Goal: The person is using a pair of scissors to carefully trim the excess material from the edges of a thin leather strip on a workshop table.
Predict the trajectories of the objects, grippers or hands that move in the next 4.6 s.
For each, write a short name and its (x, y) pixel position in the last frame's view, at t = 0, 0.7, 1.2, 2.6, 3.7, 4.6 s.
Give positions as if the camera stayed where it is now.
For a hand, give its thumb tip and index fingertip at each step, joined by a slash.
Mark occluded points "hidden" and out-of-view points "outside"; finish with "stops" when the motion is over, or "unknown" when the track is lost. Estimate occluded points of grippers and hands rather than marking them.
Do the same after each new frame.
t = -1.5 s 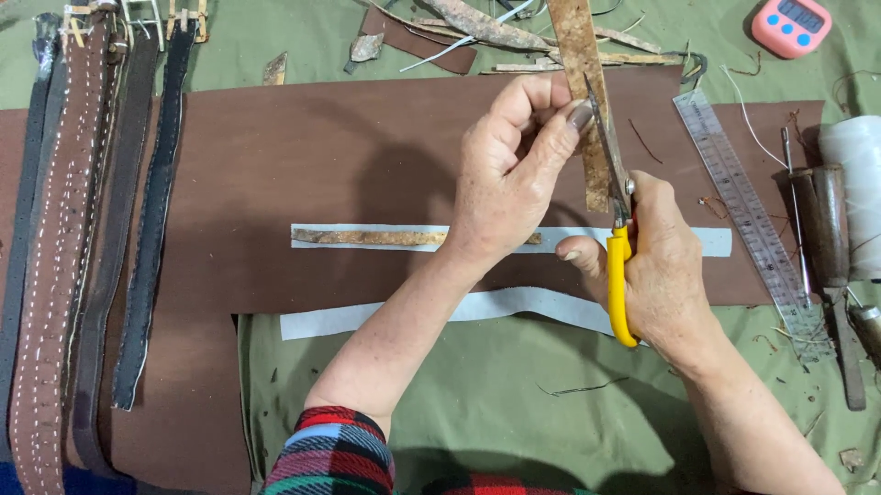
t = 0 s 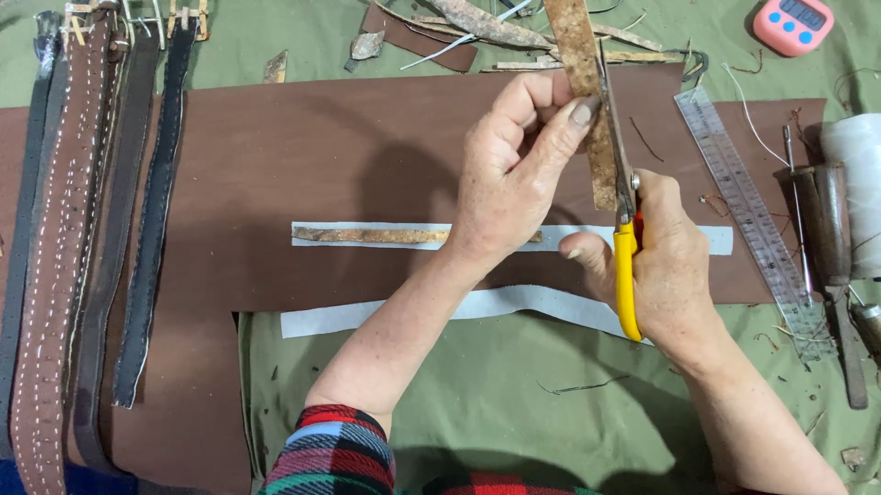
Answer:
scissors with yellow and red handles: (624, 206) (632, 200) (690, 196) (575, 281) (569, 290) (564, 295)
pale mottled leather strip: (585, 76) (600, 87) (611, 149) (502, 175) (518, 171) (519, 172)
left hand: (583, 108)/(587, 109) (597, 118)/(589, 126) (605, 150)/(611, 141) (484, 163)/(490, 146) (509, 178)/(514, 173) (511, 184)/(515, 179)
right hand: (563, 246)/(625, 184) (586, 216)/(625, 195) (616, 252)/(632, 183) (560, 308)/(546, 268) (550, 313)/(552, 303) (543, 319)/(546, 310)

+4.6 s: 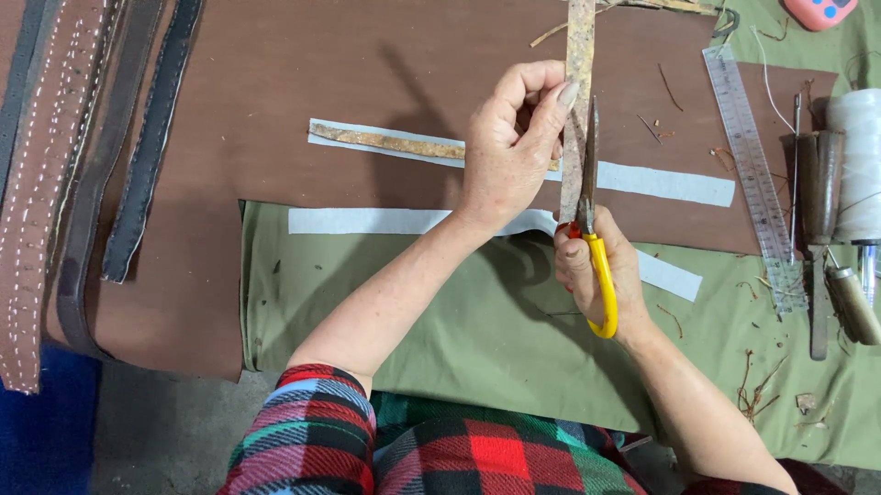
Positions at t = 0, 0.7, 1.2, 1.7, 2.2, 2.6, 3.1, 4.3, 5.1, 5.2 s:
pale mottled leather strip: (578, 80) (579, 81) (587, 86) (588, 88) (584, 90) (588, 96) (587, 96) (592, 103) stops
left hand: (568, 90)/(571, 89) (568, 92)/(571, 89) (577, 100)/(579, 101) (578, 99)/(580, 100) (575, 103)/(574, 108) (577, 109)/(579, 112) (579, 109)/(578, 112) (583, 116)/(582, 118) (584, 120)/(582, 128) (583, 121)/(582, 126)
right hand: (566, 242)/(565, 241) (569, 242)/(568, 234) (563, 235)/(564, 238) (557, 238)/(566, 243) (555, 236)/(563, 231) (540, 243)/(560, 236) (549, 238)/(567, 240) (552, 235)/(570, 239) (553, 230)/(569, 232) (553, 226)/(570, 232)

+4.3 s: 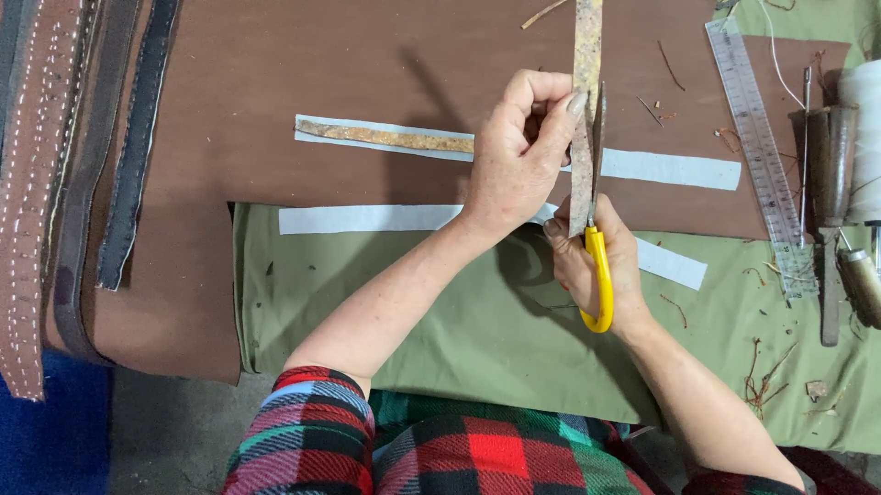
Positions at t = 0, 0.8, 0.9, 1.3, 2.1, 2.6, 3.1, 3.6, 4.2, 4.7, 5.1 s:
pale mottled leather strip: (586, 85) (589, 88) (589, 88) (588, 89) (598, 95) (595, 99) (602, 106) (594, 108) stops
left hand: (577, 99)/(576, 102) (578, 104)/(576, 112) (577, 105)/(576, 110) (578, 107)/(576, 110) (585, 115)/(583, 123) (587, 114)/(582, 124) (591, 122)/(588, 128) (585, 123)/(580, 130) (595, 113)/(577, 134) (595, 113)/(573, 137) (596, 112)/(576, 127)
right hand: (550, 225)/(569, 229) (551, 220)/(567, 221) (551, 216)/(569, 221) (553, 218)/(570, 225) (558, 223)/(578, 227) (562, 225)/(578, 229) (558, 213)/(570, 199) (561, 220)/(582, 223) (549, 225)/(571, 205) (561, 220)/(583, 229) (566, 218)/(584, 222)

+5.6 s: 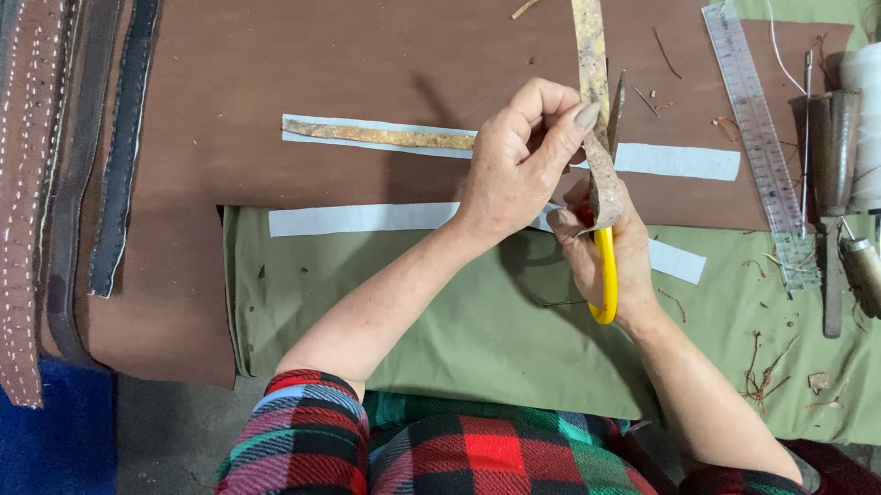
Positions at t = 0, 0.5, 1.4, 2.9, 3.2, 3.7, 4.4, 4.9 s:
scissors with yellow and red handles: (604, 228) (603, 229) (606, 226) (611, 229) (614, 230) (615, 229) (621, 236) (621, 238)
pale mottled leather strip: (596, 104) (590, 105) (595, 111) (606, 124) (606, 128) (601, 129) (611, 137) (610, 139)
left hand: (587, 109)/(579, 130) (581, 109)/(571, 129) (588, 117)/(574, 139) (598, 129)/(585, 143) (598, 130)/(585, 147) (594, 127)/(581, 147) (605, 137)/(591, 154) (605, 138)/(591, 154)
right hand: (555, 216)/(571, 199) (555, 213)/(581, 224) (556, 211)/(575, 209) (565, 214)/(582, 193) (563, 210)/(583, 191) (560, 218)/(589, 204) (575, 204)/(593, 184) (564, 214)/(583, 192)

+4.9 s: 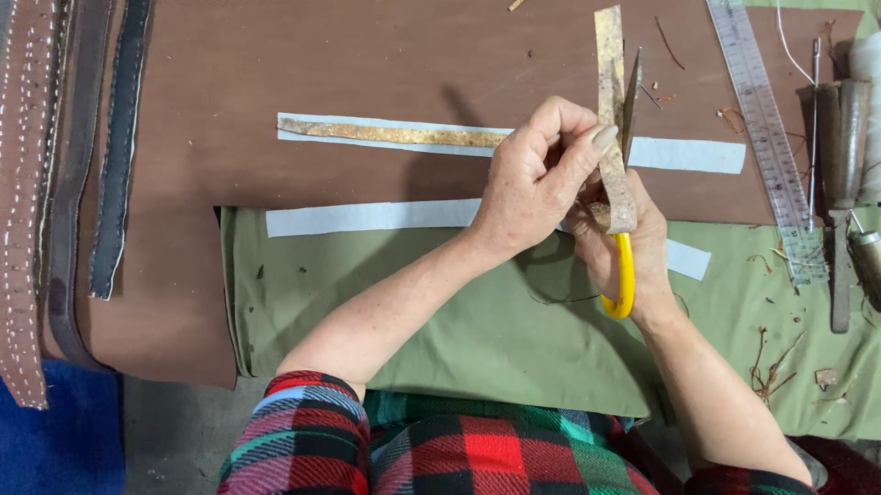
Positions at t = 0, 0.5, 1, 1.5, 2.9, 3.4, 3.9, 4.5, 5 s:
scissors with yellow and red handles: (624, 234) (625, 238) (640, 182) (731, 158) (718, 137) (742, 136) (679, 143) (658, 149) (643, 153)
pale mottled leather strip: (611, 133) (619, 137) (619, 130) (577, 98) (586, 109) (583, 131) stops
tan leather strip with dark tip: (421, 136) (421, 136) (421, 136) (421, 136) (421, 136) (421, 136) (421, 136) (395, 137) (387, 143)
left hand: (605, 133)/(592, 149) (610, 139)/(596, 155) (611, 140)/(612, 141) (548, 70)/(539, 96) (501, 93)/(488, 98) (492, 144)/(480, 140) (491, 139)/(489, 134) (490, 138)/(483, 127) (476, 133)/(489, 130)
right hand: (564, 210)/(584, 187) (570, 203)/(592, 179) (603, 178)/(609, 187) (682, 149)/(704, 132) (651, 157)/(683, 133) (693, 134)/(724, 118) (632, 163)/(668, 129) (626, 169)/(650, 131) (606, 183)/(638, 135)

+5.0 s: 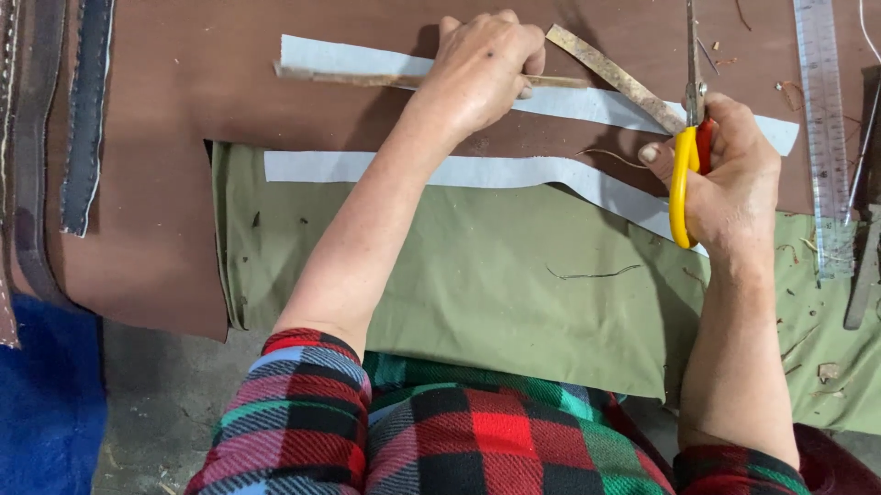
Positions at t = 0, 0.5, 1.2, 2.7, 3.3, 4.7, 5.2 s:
scissors with yellow and red handles: (692, 124) (731, 142) (653, 180) (637, 163) (635, 168) (630, 176) (631, 180)
tan leather strip with dark tip: (418, 81) (418, 20) (625, 65) outside outside outside outside
left hand: (508, 83)/(523, 80) outside outside (635, 0)/outside (647, 26)/outside (650, 45)/outside (660, 46)/outside
right hand: (646, 154)/(689, 102) (668, 162)/(714, 110) (589, 218)/(617, 175) (603, 217)/(629, 133) (599, 203)/(642, 134) (592, 191)/(632, 149) (598, 179)/(622, 176)

